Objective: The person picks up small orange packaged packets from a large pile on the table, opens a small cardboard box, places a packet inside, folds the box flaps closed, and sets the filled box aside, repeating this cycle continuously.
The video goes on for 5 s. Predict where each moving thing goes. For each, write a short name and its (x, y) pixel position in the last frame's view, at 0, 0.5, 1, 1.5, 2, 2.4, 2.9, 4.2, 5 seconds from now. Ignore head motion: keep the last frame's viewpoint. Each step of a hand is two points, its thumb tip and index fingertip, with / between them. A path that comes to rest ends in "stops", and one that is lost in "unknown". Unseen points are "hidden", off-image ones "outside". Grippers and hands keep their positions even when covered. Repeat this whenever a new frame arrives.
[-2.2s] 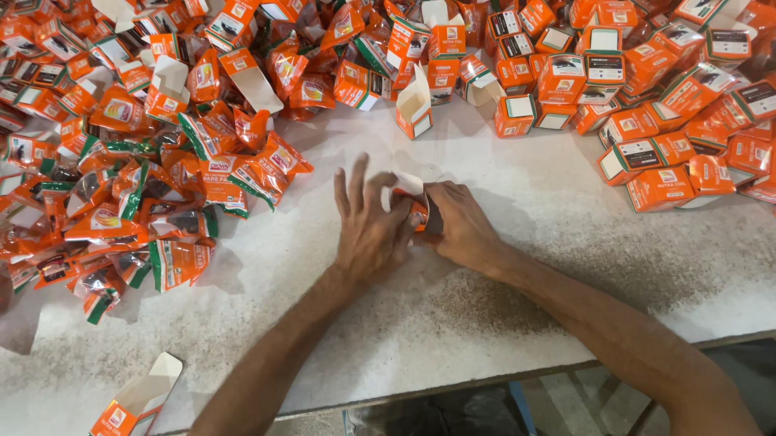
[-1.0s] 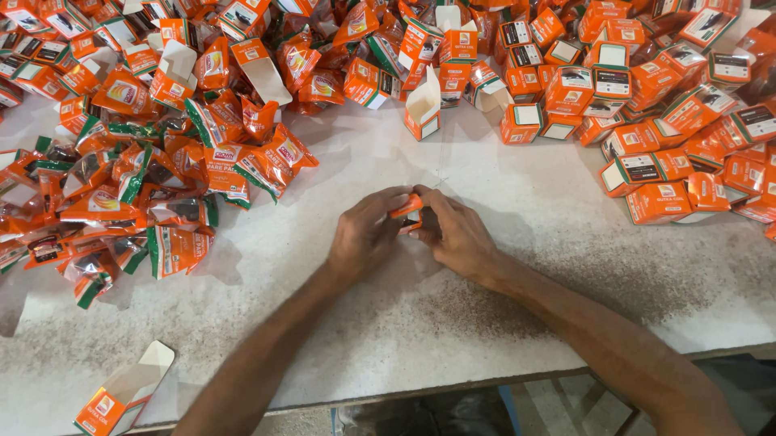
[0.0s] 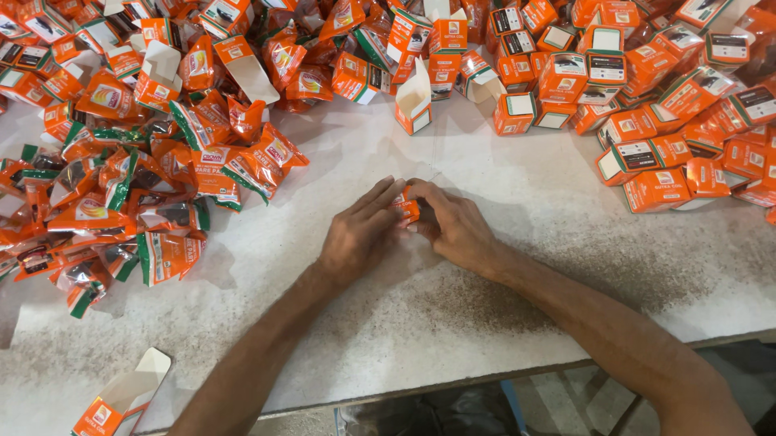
small orange cardboard box: (407, 210) (487, 119) (497, 96) stops
small orange cardboard box: (412, 104) (412, 104) (425, 169) (414, 204) (410, 205) (402, 207) (398, 207) (484, 127) (527, 120)
small orange cardboard box: (444, 73) (444, 73) (444, 73) (444, 73) (444, 73) (444, 73) (444, 73) (444, 73) (413, 195)
orange and green plastic packet: (266, 161) (266, 161) (266, 161) (370, 205) (408, 207) (397, 203) hidden hidden hidden
left hand: (403, 230)/(399, 213) (393, 192)/(382, 155) (365, 177)/(347, 140) (368, 215)/(360, 200) (400, 206)/(399, 190) (397, 203)/(397, 194) (392, 197)/(386, 198) (397, 171)/(393, 139) (284, 127)/(248, 97)
right hand: (412, 225)/(411, 194) (446, 171)/(467, 128) (427, 199)/(435, 152) (411, 231)/(409, 195) (407, 233)/(406, 189) (407, 232)/(414, 181) (405, 232)/(401, 201) (471, 145)/(487, 105) (415, 221)/(419, 172)

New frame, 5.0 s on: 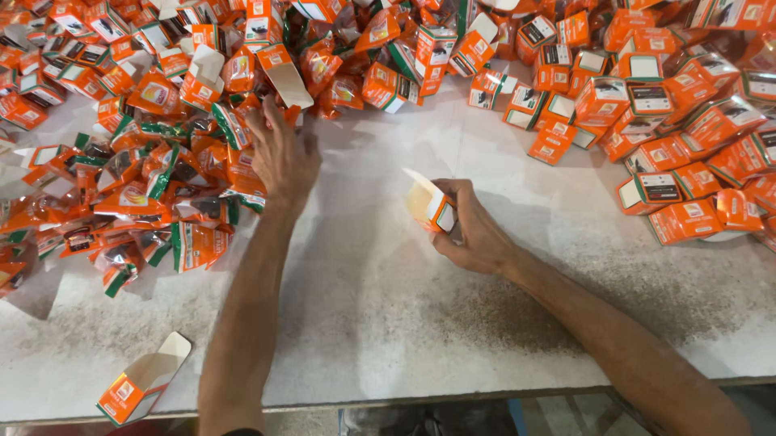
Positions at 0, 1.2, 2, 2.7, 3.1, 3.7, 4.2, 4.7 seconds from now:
small orange cardboard box: (433, 206) (423, 208) (422, 210) (429, 211) (504, 119) hidden hidden hidden
small orange cardboard box: (433, 58) (433, 58) (433, 58) (433, 58) (433, 58) (440, 213) (433, 215) (430, 211)
orange and green plastic packet: (281, 125) (424, 205) hidden hidden hidden hidden hidden hidden
orange and green plastic packet: (246, 177) (246, 177) (246, 177) (246, 177) (246, 177) (246, 177) (355, 183) (427, 211)
left hand: (313, 132)/(282, 102) (412, 207)/(395, 172) (408, 196)/(405, 195) (422, 231)/(421, 220) (399, 174)/(402, 149) (401, 223)/(396, 190) (354, 202)/(349, 188) (426, 226)/(427, 211)
right hand: (432, 232)/(439, 184) (422, 239)/(427, 196) (427, 232)/(432, 208) (426, 232)/(440, 196) (475, 167)/(505, 126) (431, 230)/(434, 185) (430, 241)/(437, 195) (425, 245)/(429, 202)

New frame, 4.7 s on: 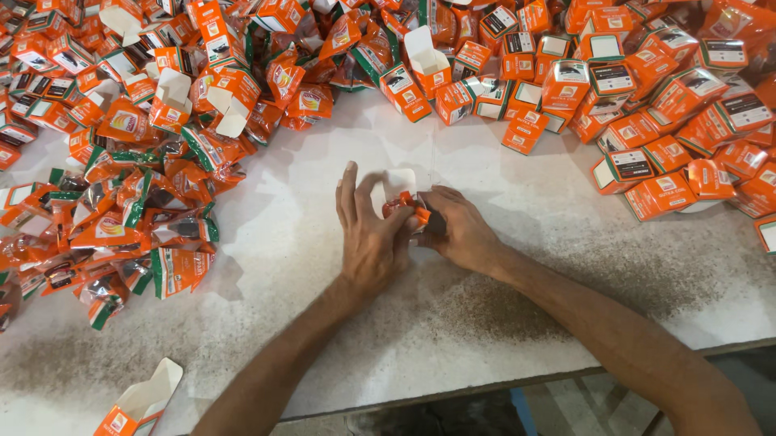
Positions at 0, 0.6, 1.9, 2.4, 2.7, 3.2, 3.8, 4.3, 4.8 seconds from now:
small orange cardboard box: (411, 211) (404, 212) (412, 219) (511, 99) (521, 89) stops
small orange cardboard box: (405, 93) (405, 93) (405, 93) (405, 93) (430, 155) (421, 192) (419, 203) (416, 212) (407, 208)
orange and green plastic packet: (309, 103) (309, 103) (309, 103) (309, 103) (309, 103) (318, 110) (357, 139) (413, 208) (408, 211)
left hand: (410, 225)/(410, 210) (404, 200)/(396, 202) (404, 231)/(402, 220) (405, 164)/(402, 142) (412, 146)/(422, 131) (341, 121)/(328, 101) (363, 161)/(352, 129) (411, 233)/(403, 201) (411, 203)/(402, 199)
right hand: (412, 244)/(412, 201) (413, 240)/(413, 189) (413, 236)/(418, 203) (453, 164)/(488, 113) (432, 193)/(462, 134) (417, 211)/(424, 168) (415, 231)/(420, 188) (412, 240)/(409, 200) (413, 235)/(420, 182)

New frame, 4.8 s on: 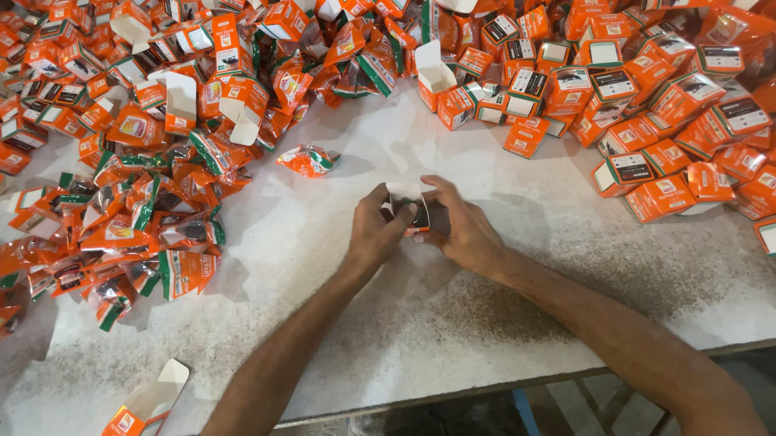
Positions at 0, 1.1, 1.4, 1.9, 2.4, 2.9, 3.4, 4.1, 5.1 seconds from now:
small orange cardboard box: (411, 211) (416, 212) (416, 213) (564, 139) (579, 156) stops
small orange cardboard box: (434, 79) (434, 79) (434, 79) (431, 76) (413, 206) (412, 217) (411, 213) (410, 215) (415, 218)
orange and green plastic packet: (308, 160) (308, 160) (308, 160) (308, 160) (308, 160) (363, 199) (411, 217) hidden hidden
left hand: (414, 206)/(406, 203) (412, 227)/(408, 209) (414, 241)/(414, 227) (422, 111)/(423, 69) (322, 187)/(347, 150) (362, 211)/(349, 188) (402, 237)/(398, 206) (405, 207)/(399, 205) (404, 235)/(407, 212)
right hand: (417, 238)/(423, 185) (415, 234)/(430, 200) (417, 238)/(420, 193) (436, 192)/(447, 145) (411, 233)/(417, 188) (412, 245)/(417, 200) (408, 246)/(411, 206) (415, 245)/(413, 203) (411, 239)/(430, 202)

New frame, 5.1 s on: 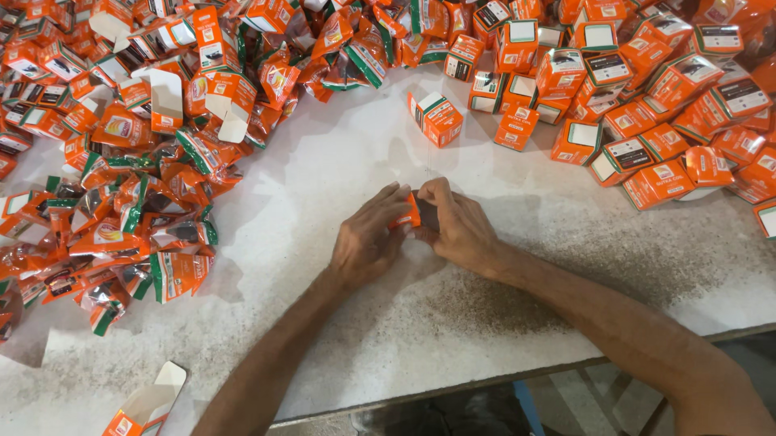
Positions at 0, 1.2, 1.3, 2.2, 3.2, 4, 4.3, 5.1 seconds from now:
small orange cardboard box: (411, 211) (548, 36) stops
small orange cardboard box: (438, 119) (460, 143) (442, 159) (411, 210) (404, 201) (404, 205) (410, 208) (421, 210)
orange and green plastic packet: hidden hidden hidden (371, 211) (406, 203) hidden hidden hidden
left hand: (401, 229)/(403, 205) (444, 175)/(448, 122) (403, 183)/(408, 125) (386, 222)/(364, 208) (404, 198)/(394, 201) (398, 202)/(398, 175) (409, 223)/(410, 204) (408, 228)/(423, 210)
right hand: (408, 232)/(426, 194) (476, 148)/(470, 125) (444, 181)/(439, 149) (415, 233)/(418, 195) (413, 238)/(412, 193) (412, 234)/(416, 204) (419, 226)/(429, 189) (424, 227)/(421, 199)

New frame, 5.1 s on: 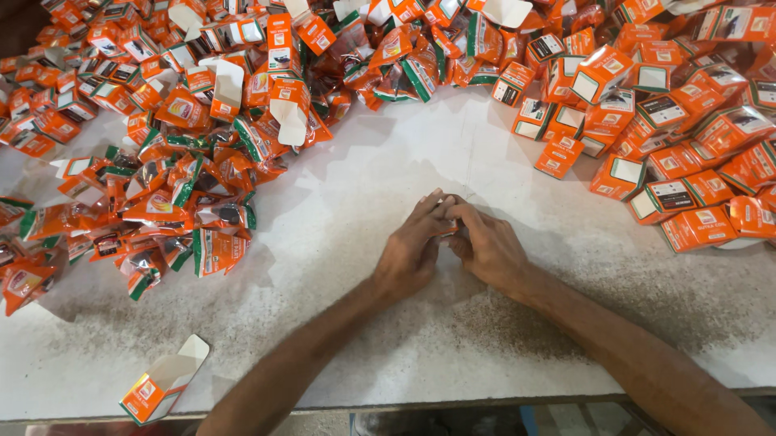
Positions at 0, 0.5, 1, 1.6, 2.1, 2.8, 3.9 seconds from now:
small orange cardboard box: (450, 225) (492, 161) (540, 92) stops
small orange cardboard box: (289, 110) (289, 110) (442, 217) (452, 218) (440, 218) (436, 215) (444, 217)
orange and green plastic packet: (315, 127) (315, 127) (315, 127) (386, 193) (438, 218) hidden hidden
left hand: (433, 241)/(451, 225) (385, 193)/(386, 162) (418, 209)/(423, 191) (384, 214)/(382, 186) (437, 241)/(437, 217) (435, 204)/(426, 207) (438, 236)/(435, 227)
right hand: (448, 242)/(450, 214) (477, 176)/(506, 131) (434, 231)/(445, 185) (447, 246)/(453, 207) (439, 249)/(444, 210) (445, 240)/(447, 201) (446, 238)/(451, 199)

